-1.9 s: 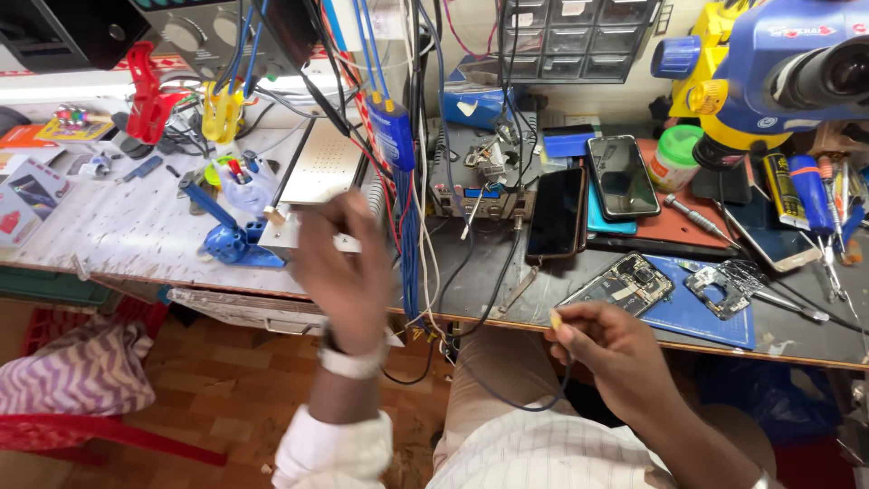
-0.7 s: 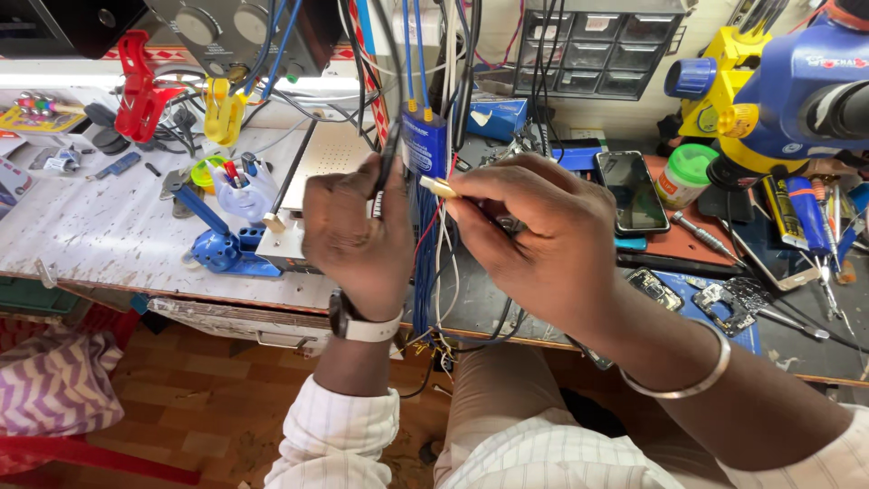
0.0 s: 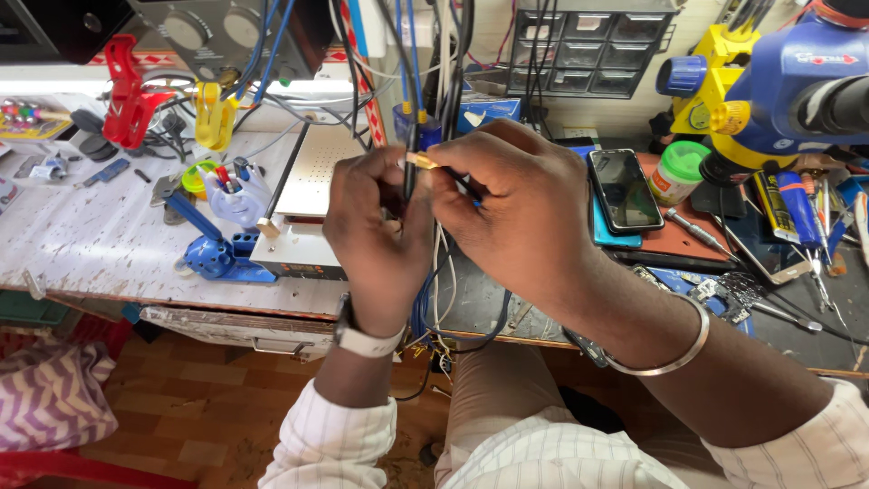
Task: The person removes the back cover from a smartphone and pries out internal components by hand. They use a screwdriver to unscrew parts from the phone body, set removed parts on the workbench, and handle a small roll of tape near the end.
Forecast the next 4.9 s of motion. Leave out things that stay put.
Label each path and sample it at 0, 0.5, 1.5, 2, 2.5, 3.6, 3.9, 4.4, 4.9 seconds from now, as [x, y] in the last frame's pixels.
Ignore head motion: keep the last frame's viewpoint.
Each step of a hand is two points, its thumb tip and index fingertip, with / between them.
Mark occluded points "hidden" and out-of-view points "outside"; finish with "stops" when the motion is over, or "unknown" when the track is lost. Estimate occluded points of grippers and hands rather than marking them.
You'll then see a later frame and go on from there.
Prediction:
opened smartphone without back cover: [588, 345] [588, 345] [588, 345] [633, 311] [621, 298] [628, 340] [630, 344] [623, 332] [619, 299]
thick black cable: [411, 152] [391, 146] hidden hidden hidden hidden hidden hidden hidden
left hand: [422, 180]/[400, 155] [402, 167]/[393, 134] [364, 290]/[302, 285] [640, 363]/[610, 290] [648, 344]/[607, 278] [637, 312]/[641, 305] [642, 314]/[642, 312] [632, 301]/[635, 297] [635, 296]/[621, 298]
right hand: [437, 171]/[435, 154] [438, 170]/[431, 149] [481, 364]/[513, 280] [735, 367]/[746, 363] [704, 358]/[711, 350] [654, 321]/[651, 309] [655, 320]/[652, 312] [737, 332]/[748, 322] [696, 359]/[706, 348]

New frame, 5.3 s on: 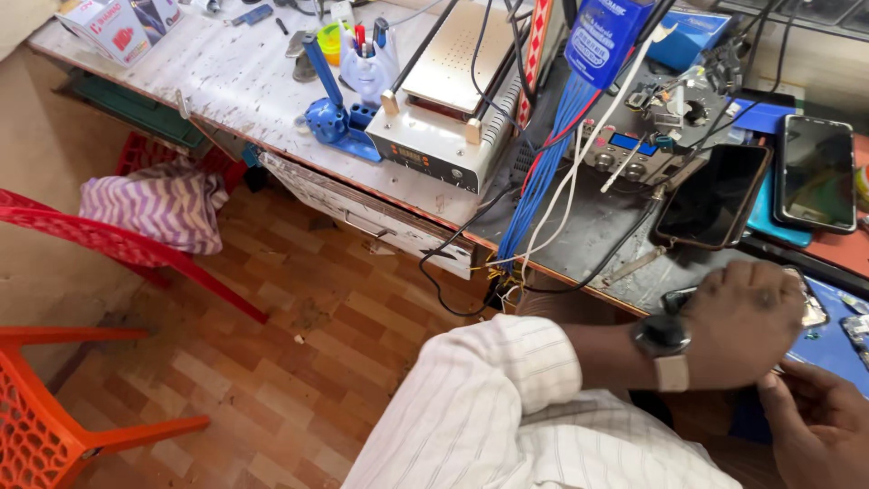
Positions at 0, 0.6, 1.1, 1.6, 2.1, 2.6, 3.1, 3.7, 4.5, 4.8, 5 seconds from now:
small white tape roll: hidden [294, 129] [286, 116] [278, 101] [733, 376] [741, 376] [754, 379] [753, 372] [760, 369] [768, 378] [769, 382]
left hand: [798, 355]/[790, 291] [308, 123]/[300, 109] [315, 120]/[311, 107] [291, 90]/[277, 86] [729, 383]/[742, 382] [739, 394]/[742, 388] [737, 393]/[743, 381] [746, 389]/[758, 378] [746, 391]/[769, 381] [751, 397]/[775, 389] [753, 400]/[779, 391]
right hand: [771, 379]/[785, 375] [737, 383]/[746, 376] [716, 385]/[722, 368] [708, 395]/[718, 385] [744, 414]/[739, 377] [757, 398]/[751, 363] [769, 400]/[785, 395] [752, 402]/[764, 389] [757, 400]/[772, 381] [762, 406]/[780, 395] [760, 407]/[776, 403]

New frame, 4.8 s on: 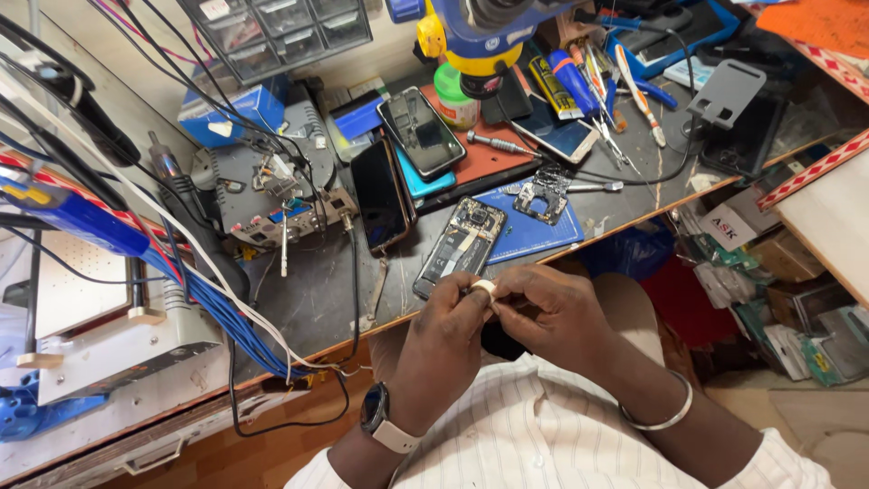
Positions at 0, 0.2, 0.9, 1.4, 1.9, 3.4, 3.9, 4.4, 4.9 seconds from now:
small white tape roll: [483, 289] [485, 293] [485, 287] [494, 290] [488, 280] [502, 279] [494, 275] [491, 273] [506, 290]
left hand: [485, 312]/[491, 293] [487, 313]/[492, 294] [487, 307]/[494, 288] [496, 308]/[500, 296] [487, 293]/[489, 279] [503, 293]/[505, 278] [502, 290]/[499, 274] [502, 286]/[491, 282] [503, 293]/[507, 300]
right hand: [499, 308]/[499, 293] [497, 311]/[499, 302] [500, 306]/[499, 292] [507, 297]/[504, 285] [528, 290]/[520, 262] [521, 282]/[526, 277] [515, 281]/[508, 269] [521, 281]/[527, 282] [517, 294]/[541, 293]

